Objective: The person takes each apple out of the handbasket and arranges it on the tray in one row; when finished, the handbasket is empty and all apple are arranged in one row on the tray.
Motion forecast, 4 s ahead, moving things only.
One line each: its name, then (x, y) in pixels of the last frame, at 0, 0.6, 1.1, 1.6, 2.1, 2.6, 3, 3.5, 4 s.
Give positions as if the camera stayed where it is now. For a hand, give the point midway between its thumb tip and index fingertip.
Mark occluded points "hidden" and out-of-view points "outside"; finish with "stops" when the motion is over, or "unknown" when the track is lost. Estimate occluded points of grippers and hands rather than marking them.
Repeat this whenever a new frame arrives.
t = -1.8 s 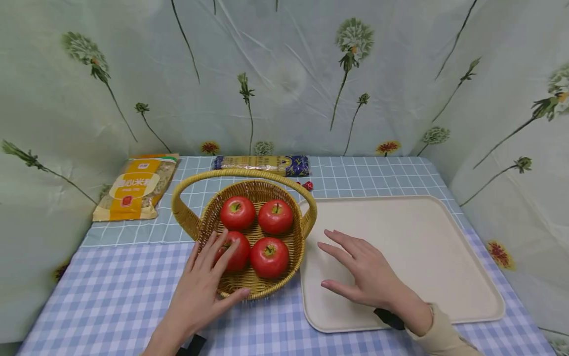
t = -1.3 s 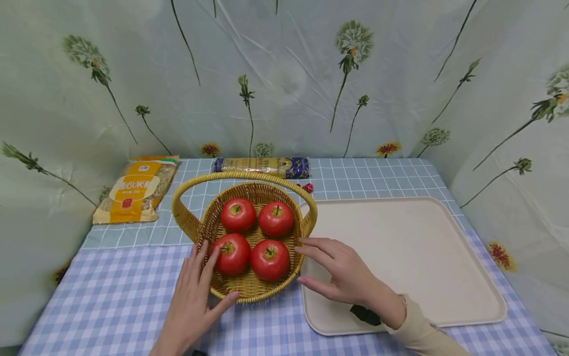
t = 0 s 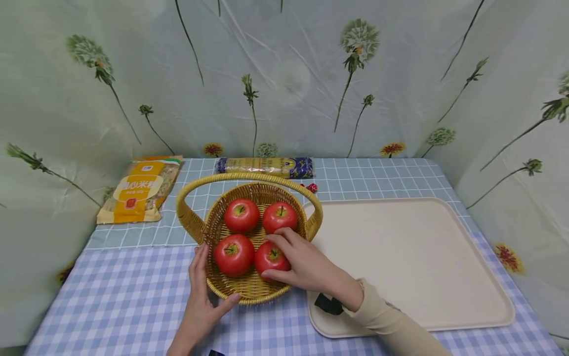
red apple: (272, 260) (272, 259) (271, 259) (270, 257) (270, 254) (275, 254) (282, 259) (307, 263) (341, 252)
right hand: (259, 258) (261, 257) (260, 259) (259, 255) (258, 249) (262, 249) (269, 258) (298, 264) (334, 249)

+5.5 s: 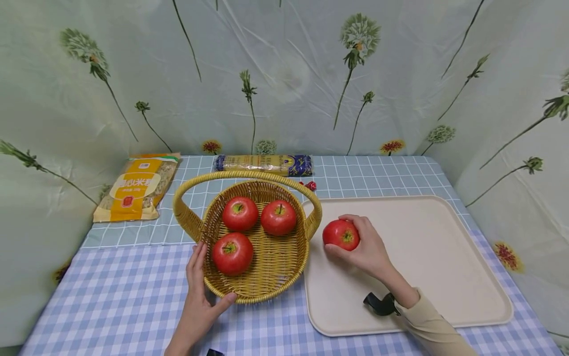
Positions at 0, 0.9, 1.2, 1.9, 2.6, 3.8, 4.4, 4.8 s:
right hand: (332, 234) (328, 238) (327, 236) (326, 232) (326, 231) (313, 245) (264, 255) (231, 249)

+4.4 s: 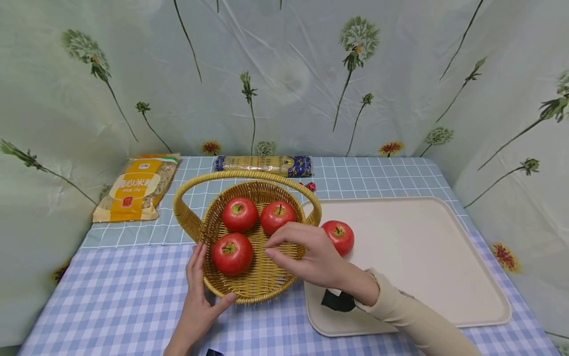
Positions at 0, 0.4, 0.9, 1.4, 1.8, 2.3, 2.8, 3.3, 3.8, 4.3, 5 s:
red apple: (232, 254) (232, 254) (232, 254) (232, 255) (232, 254) (231, 256) (232, 255) (235, 256) (238, 255) (237, 252) (247, 247)
right hand: (264, 254) (231, 248) (218, 244) (220, 251) (219, 252) (220, 255) (218, 254) (222, 255) (224, 255) (223, 249) (236, 243)

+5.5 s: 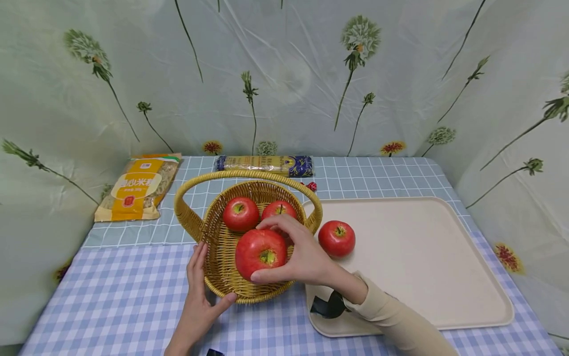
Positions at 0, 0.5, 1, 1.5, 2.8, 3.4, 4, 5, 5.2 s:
red apple: (261, 256) (290, 257) (328, 248) (365, 230) (376, 237) stops
right hand: (252, 252) (284, 256) (327, 245) (366, 225) (375, 229) (373, 231) (373, 231) (376, 227) (363, 232)

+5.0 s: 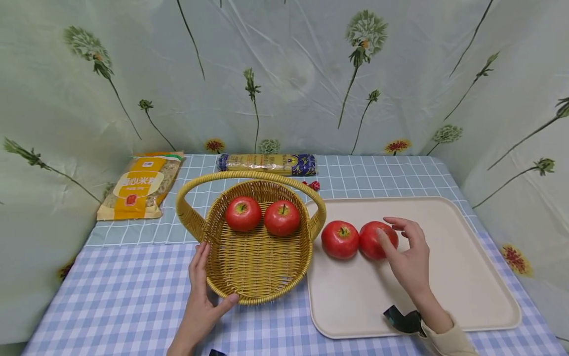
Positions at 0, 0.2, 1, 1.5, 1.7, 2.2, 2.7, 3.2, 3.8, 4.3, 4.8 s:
right hand: (381, 228) (367, 233) (270, 246) (228, 220) (226, 208) (226, 203) (230, 208) (230, 209) (229, 210) (223, 215) (221, 216)

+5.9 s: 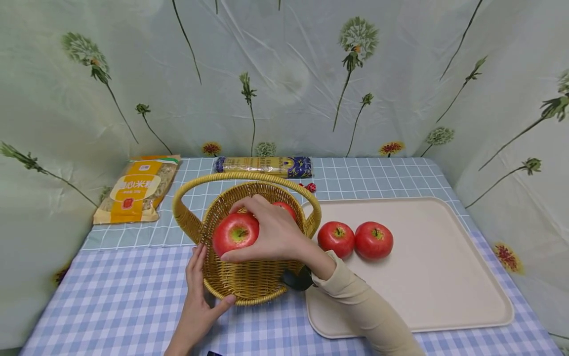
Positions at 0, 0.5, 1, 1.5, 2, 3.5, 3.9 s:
red apple: (236, 236) (256, 258) (285, 266) (332, 255) (373, 238) (417, 231) (412, 236)
right hand: (225, 235) (242, 257) (274, 265) (326, 253) (372, 233) (420, 223) (415, 227)

